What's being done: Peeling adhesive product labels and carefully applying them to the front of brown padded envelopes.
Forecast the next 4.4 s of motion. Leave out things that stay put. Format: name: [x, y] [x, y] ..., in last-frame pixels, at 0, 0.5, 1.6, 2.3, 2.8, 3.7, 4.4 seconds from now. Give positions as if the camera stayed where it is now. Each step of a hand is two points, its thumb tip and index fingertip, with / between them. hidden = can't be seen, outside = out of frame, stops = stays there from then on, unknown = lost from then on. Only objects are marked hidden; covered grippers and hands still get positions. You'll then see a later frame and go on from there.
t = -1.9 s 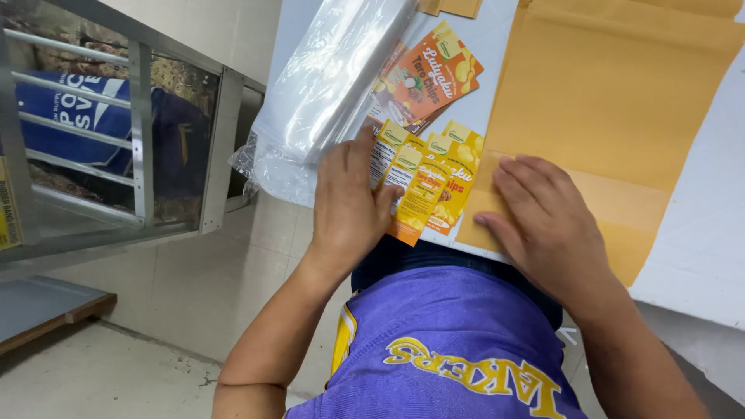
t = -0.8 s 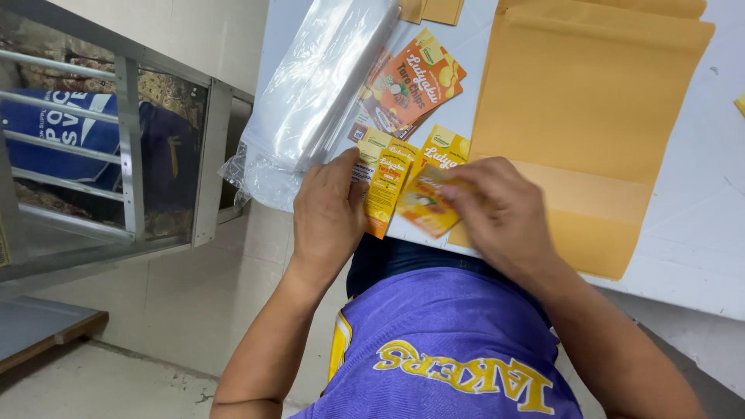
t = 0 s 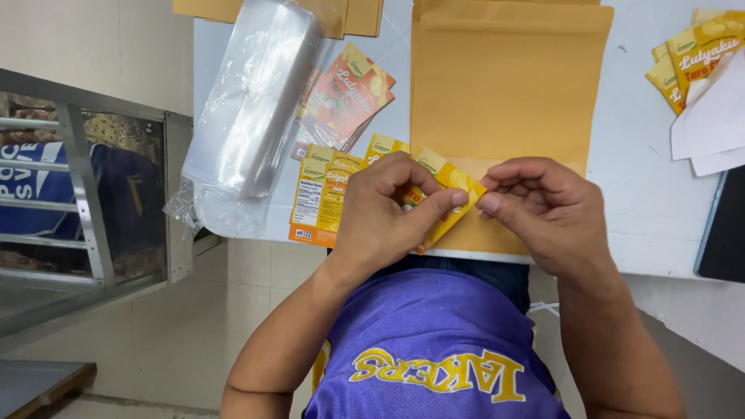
yellow taro chips front label: [440, 198] [436, 190] [435, 188] [453, 153] [511, 141] [492, 177] [505, 101]
left hand: [460, 196]/[438, 194] [471, 193]/[430, 202] [471, 180]/[425, 196] [481, 169]/[453, 151] [495, 179]/[496, 176] [505, 160]/[482, 109] [487, 107]/[468, 84]
right hand: [486, 202]/[495, 171] [487, 203]/[510, 185] [482, 197]/[511, 180] [502, 184]/[543, 171] [505, 185]/[549, 181] [496, 177]/[488, 179] [507, 113]/[526, 119]

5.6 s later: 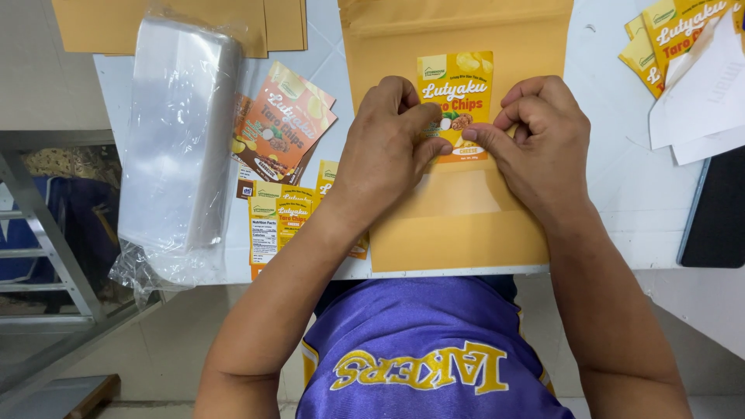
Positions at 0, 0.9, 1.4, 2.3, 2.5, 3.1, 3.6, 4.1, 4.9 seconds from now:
yellow taro chips front label: [455, 107] [454, 110] [452, 110] [453, 113] [448, 115] [451, 128] [451, 128] [454, 132] hidden
brown pouch envelope: [458, 130] [458, 130] [458, 130] [458, 130] [458, 130] [458, 130] [458, 130] [471, 144] [469, 168]
white label backing paper: hidden hidden hidden [433, 149] [343, 238] [467, 181] [731, 98] [721, 101] [721, 101]
left hand: [452, 139]/[438, 113] [449, 143]/[432, 124] [446, 142]/[429, 126] [392, 165]/[388, 76] [310, 248]/[296, 199] [454, 230]/[448, 181] [360, 284]/[349, 247] [432, 282]/[413, 229] [453, 288]/[462, 270]
right hand: [466, 122]/[498, 127] [461, 115]/[501, 119] [460, 55]/[509, 60] [438, 107]/[470, 72] [423, 154]/[476, 75] [490, 179]/[496, 143] [693, 105]/outside [538, 200]/[592, 147] [477, 195]/[499, 137]

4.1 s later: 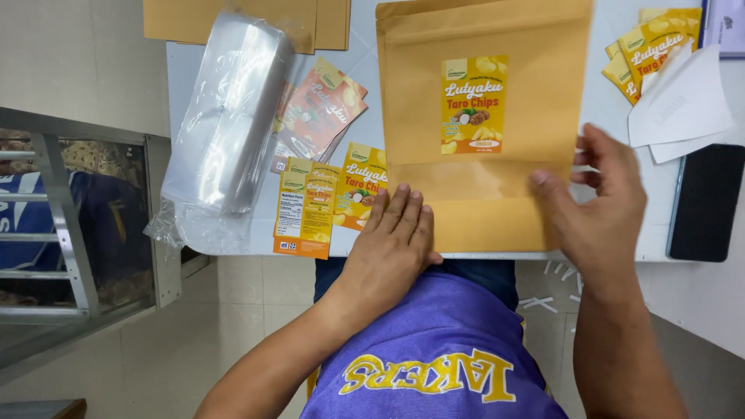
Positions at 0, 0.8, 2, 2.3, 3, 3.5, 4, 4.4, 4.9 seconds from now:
brown pouch envelope: [483, 128] [482, 147] [503, 150] [540, 162] [474, 151] stops
yellow nutrition facts label: [307, 208] [307, 208] [467, 195] [466, 197] [411, 173] [441, 194] [441, 208] [438, 205] [439, 198]
left hand: [444, 257]/[428, 207] [466, 250]/[473, 243] [475, 258]/[471, 191] [456, 194]/[454, 149] [406, 169]/[401, 148] [472, 172]/[459, 173] [481, 190]/[458, 188] [480, 192]/[453, 190] [478, 188]/[452, 188]
right hand: [541, 174]/[586, 127] [488, 171]/[507, 124] [489, 176]/[496, 148] [514, 171]/[524, 144] [535, 162]/[571, 142] [483, 199]/[492, 162] [499, 196]/[520, 169] [493, 195]/[512, 179] [493, 193]/[510, 177]

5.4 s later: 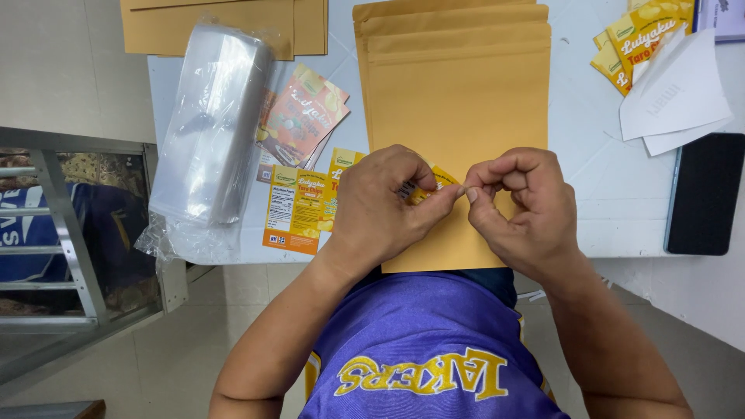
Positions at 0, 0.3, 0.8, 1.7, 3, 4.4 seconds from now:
yellow nutrition facts label: [425, 196] [427, 160] [464, 140] [458, 163] [456, 137] [454, 138]
left hand: [456, 187]/[429, 190] [461, 172]/[436, 162] [460, 177]/[469, 174] [463, 165]/[422, 114] [450, 140]/[442, 120] [455, 161]/[442, 129]
right hand: [476, 190]/[495, 169] [482, 178]/[516, 159] [475, 170]/[500, 165] [465, 172]/[457, 178] [468, 154]/[490, 156] [464, 156]/[488, 156]

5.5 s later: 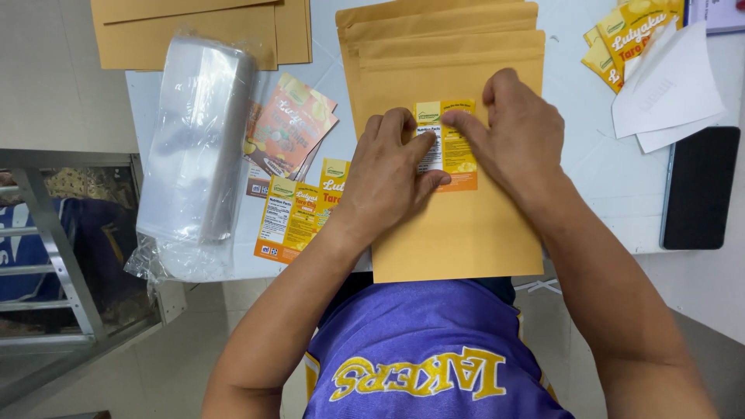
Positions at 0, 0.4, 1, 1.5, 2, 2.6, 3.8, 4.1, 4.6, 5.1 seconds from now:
brown pouch envelope: [454, 158] [454, 158] [454, 158] [454, 158] [454, 158] [454, 158] [452, 160] [504, 152] outside outside
yellow nutrition facts label: [447, 145] [448, 147] [461, 130] [447, 152] [441, 155] [441, 155] [439, 163] hidden hidden hidden
white label backing paper: hidden hidden [443, 128] [318, 212] [404, 152] [664, 82] [646, 92] stops
left hand: [450, 177]/[429, 141] [418, 155]/[415, 110] [439, 129]/[410, 71] [290, 230]/[260, 200] [374, 172]/[365, 153] [480, 222]/[466, 156] [449, 291]/[459, 256] [349, 256]/[371, 231] outside outside
right hand: [447, 112]/[492, 106] [468, 93]/[495, 100] [460, 98]/[486, 113] [427, 165]/[468, 110] [503, 176]/[468, 115] [661, 125]/[717, 104] [566, 165]/[568, 151] [580, 165]/[576, 153] [579, 162]/[578, 152] [572, 163]/[576, 151]

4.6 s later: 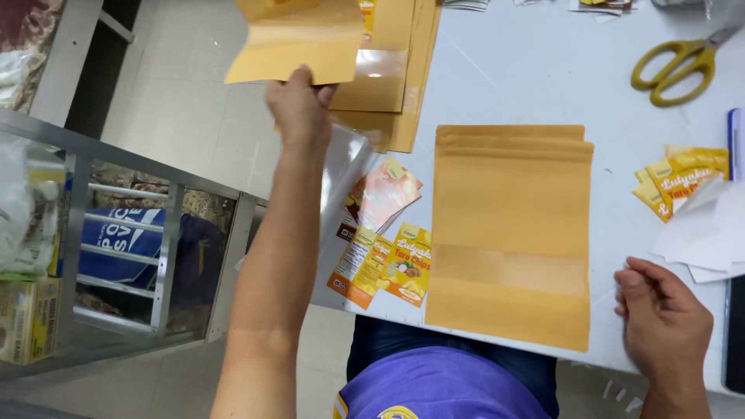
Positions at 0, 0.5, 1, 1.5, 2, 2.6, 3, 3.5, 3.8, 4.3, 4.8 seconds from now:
brown pouch envelope: [300, 21] [346, 24] [349, 35] [349, 35] hidden hidden hidden hidden hidden hidden hidden
yellow taro chips front label: [409, 264] [409, 264] [409, 264] [410, 258] [415, 272] [480, 274] [475, 271] [477, 261] [474, 262] stops
yellow nutrition facts label: [362, 268] [362, 268] [362, 268] [366, 248] [363, 262] stops
left hand: [308, 69]/[296, 69] [354, 72]/[354, 78] [346, 90]/[346, 91] [394, 281]/[402, 270] [400, 316]/[412, 298] [465, 316]/[475, 308] [473, 269]/[478, 262] [504, 270]/[475, 266] [504, 271]/[473, 266] [500, 272]/[470, 269] [495, 272]/[464, 269]
right hand: [631, 272]/[631, 263] [625, 272]/[629, 263] [621, 274]/[627, 263] [609, 273]/[616, 261] [491, 338]/[510, 287] [505, 285]/[507, 259] [510, 277]/[516, 254] [521, 280]/[536, 262] [520, 282]/[540, 262] [518, 283]/[539, 266] [510, 281]/[529, 265]

